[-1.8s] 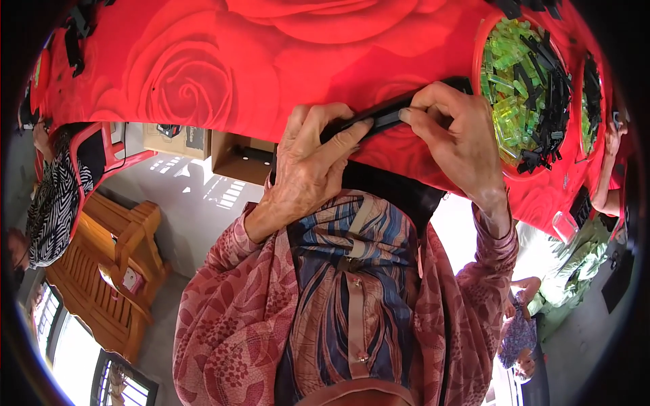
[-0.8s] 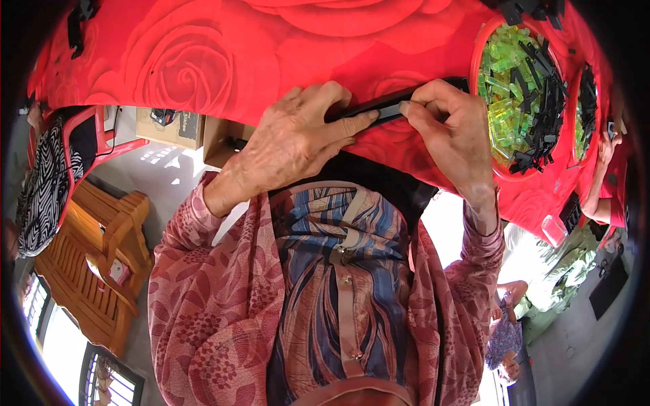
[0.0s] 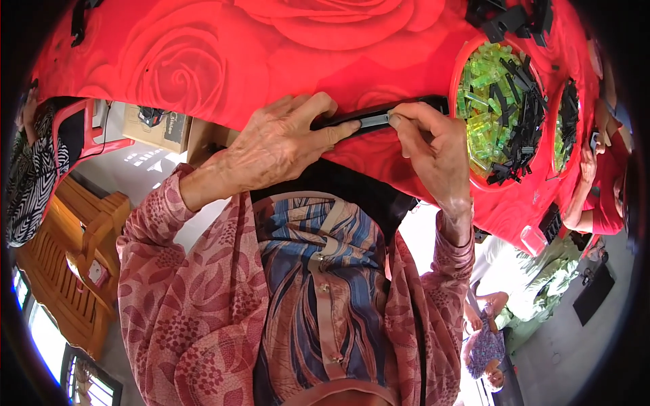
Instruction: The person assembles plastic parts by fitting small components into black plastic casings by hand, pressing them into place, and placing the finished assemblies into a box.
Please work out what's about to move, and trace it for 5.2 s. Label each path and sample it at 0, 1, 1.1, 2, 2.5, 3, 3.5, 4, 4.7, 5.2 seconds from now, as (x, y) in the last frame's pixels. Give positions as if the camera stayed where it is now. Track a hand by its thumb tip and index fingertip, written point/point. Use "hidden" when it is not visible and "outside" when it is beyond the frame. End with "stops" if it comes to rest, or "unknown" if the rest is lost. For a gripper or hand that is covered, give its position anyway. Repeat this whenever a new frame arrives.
left hand: (324, 147)/(357, 127) (326, 145)/(338, 132) (325, 146)/(336, 134) (330, 145)/(358, 133) stops
right hand: (394, 122)/(394, 118) (392, 123)/(397, 125) (395, 125)/(399, 125) (396, 122)/(404, 126) (394, 122)/(402, 127) (394, 120)/(401, 125) (423, 120)/(429, 114) (404, 120)/(429, 113) (391, 144)/(391, 125) (395, 140)/(394, 124)

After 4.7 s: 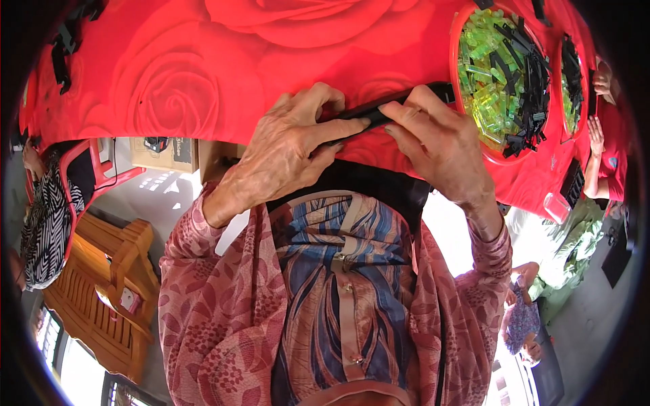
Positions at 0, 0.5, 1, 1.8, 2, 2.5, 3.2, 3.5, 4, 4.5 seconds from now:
long black plastic casing: (378, 112) (379, 113) (380, 115) (381, 112) (384, 112) (386, 113) (395, 109) (393, 105) (394, 105) (388, 107)
left hand: (331, 148)/(361, 126) (331, 149)/(363, 127) (342, 150)/(360, 126) (341, 141)/(359, 122) (342, 140)/(360, 120) (345, 141)/(363, 122) (363, 135)/(362, 126) (349, 131)/(365, 123) (348, 130)/(359, 119) (348, 121)/(353, 98)
right hand: (395, 132)/(392, 113) (400, 128)/(395, 111) (401, 133)/(400, 118) (418, 105)/(425, 92) (413, 104)/(431, 87) (425, 116)/(435, 102) (397, 120)/(404, 115) (394, 121)/(397, 117) (373, 141)/(378, 117) (380, 144)/(372, 119)

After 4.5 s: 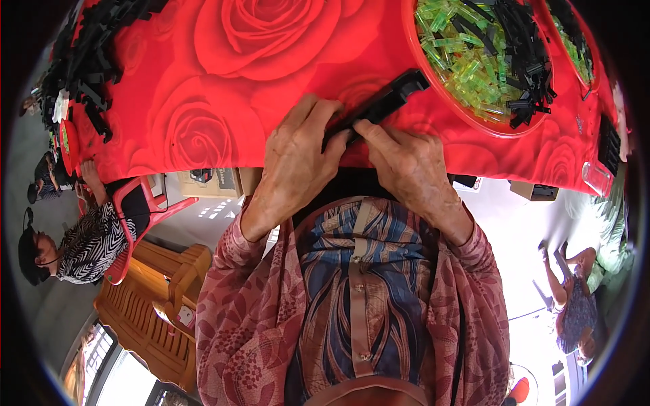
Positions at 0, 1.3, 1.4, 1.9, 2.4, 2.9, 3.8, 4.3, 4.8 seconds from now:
long black plastic casing: (374, 110) (355, 105) (340, 95) (315, 68) (320, 80) (326, 91) (335, 97) (333, 101) (349, 98)
left hand: (339, 133)/(336, 110) (334, 136)/(323, 121) (327, 129)/(317, 117) (311, 102)/(309, 99) (313, 108)/(313, 107) (315, 116)/(312, 112) (323, 117)/(311, 115) (319, 129)/(319, 102) (323, 121)/(327, 95)
right hand: (378, 147)/(361, 125) (356, 144)/(363, 119) (347, 140)/(360, 110) (323, 119)/(328, 93) (329, 116)/(324, 82) (330, 120)/(329, 88) (342, 100)/(353, 21) (360, 68)/(360, 22) (380, 69)/(386, 25)

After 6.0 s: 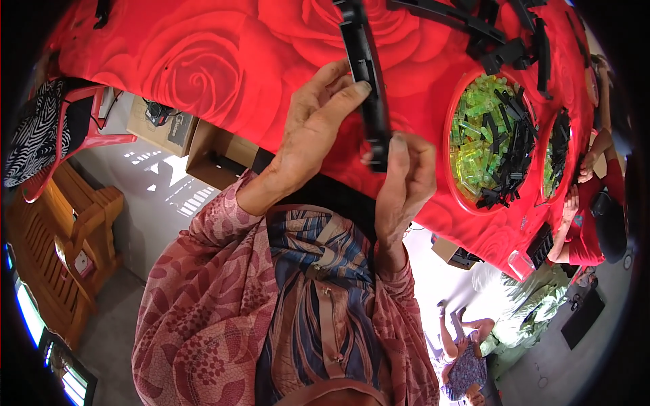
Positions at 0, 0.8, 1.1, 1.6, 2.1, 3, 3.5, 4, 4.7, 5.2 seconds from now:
long black plastic casing: (367, 81) (399, 122) (390, 131) (394, 124) (397, 124) (380, 91) (384, 103) (409, 113) (416, 117) (390, 95)
left hand: (365, 86)/(364, 66) (363, 127)/(365, 123) (364, 134)/(367, 132) (363, 128)/(364, 127) (360, 137)/(365, 104) (346, 100)/(374, 106) (348, 120)/(374, 120) (390, 132)/(399, 117) (400, 141)/(393, 116) (355, 84)/(385, 112)
right hand: (396, 141)/(394, 137) (428, 112)/(446, 90) (421, 119)/(448, 90) (427, 112)/(446, 85) (437, 110)/(450, 85) (383, 110)/(393, 85) (386, 115)/(384, 101) (419, 118)/(398, 104) (418, 121)/(404, 104) (421, 104)/(439, 82)

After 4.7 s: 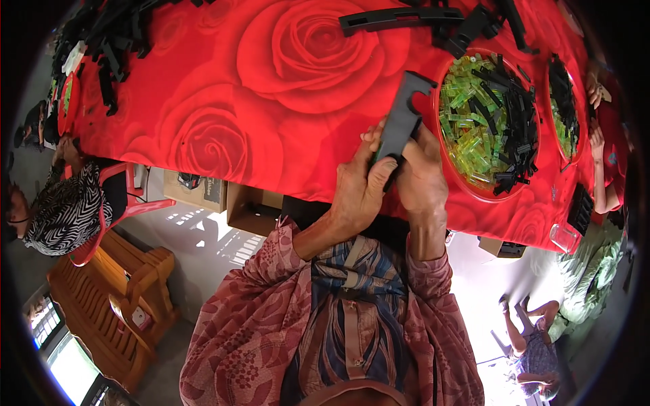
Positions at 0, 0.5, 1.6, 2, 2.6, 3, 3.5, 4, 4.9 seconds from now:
long black plastic casing: (398, 130) (364, 119) (369, 125) (384, 124) (392, 124) (397, 115) (392, 115) (405, 153) (390, 161)
left hand: (389, 158)/(381, 135) (334, 120)/(371, 135) (344, 124)/(374, 158) (377, 162)/(369, 132) (365, 155)/(363, 137) (364, 143)/(365, 129) (365, 133)/(362, 128) (376, 157)/(377, 148) (366, 161)/(374, 155)
right hand: (398, 134)/(383, 121) (388, 119)/(401, 90) (384, 144)/(385, 118) (397, 139)/(403, 109) (392, 139)/(403, 114) (397, 131)/(409, 104) (390, 131)/(401, 104) (476, 95)/(437, 92) (444, 108)/(423, 110)

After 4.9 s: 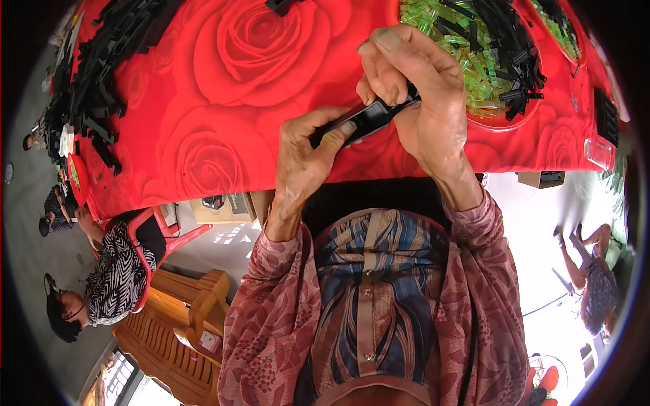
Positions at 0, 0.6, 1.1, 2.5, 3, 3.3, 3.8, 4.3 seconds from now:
long black plastic casing: (366, 121) (367, 127) (354, 152) (394, 119) (388, 126) (394, 115) (390, 112) (399, 112)
left hand: (349, 128)/(356, 120) (360, 130)/(353, 120) (358, 145)/(354, 147) (366, 132)/(379, 117) (365, 132)/(378, 122) (360, 140)/(367, 89) (355, 135)/(361, 97) (363, 128)/(365, 120)
right hand: (387, 38)/(366, 52) (394, 51)/(372, 69) (369, 129)/(358, 130) (441, 37)/(401, 41) (426, 45)/(396, 57) (449, 32)/(423, 35) (450, 29)/(424, 33) (443, 35)/(415, 40)

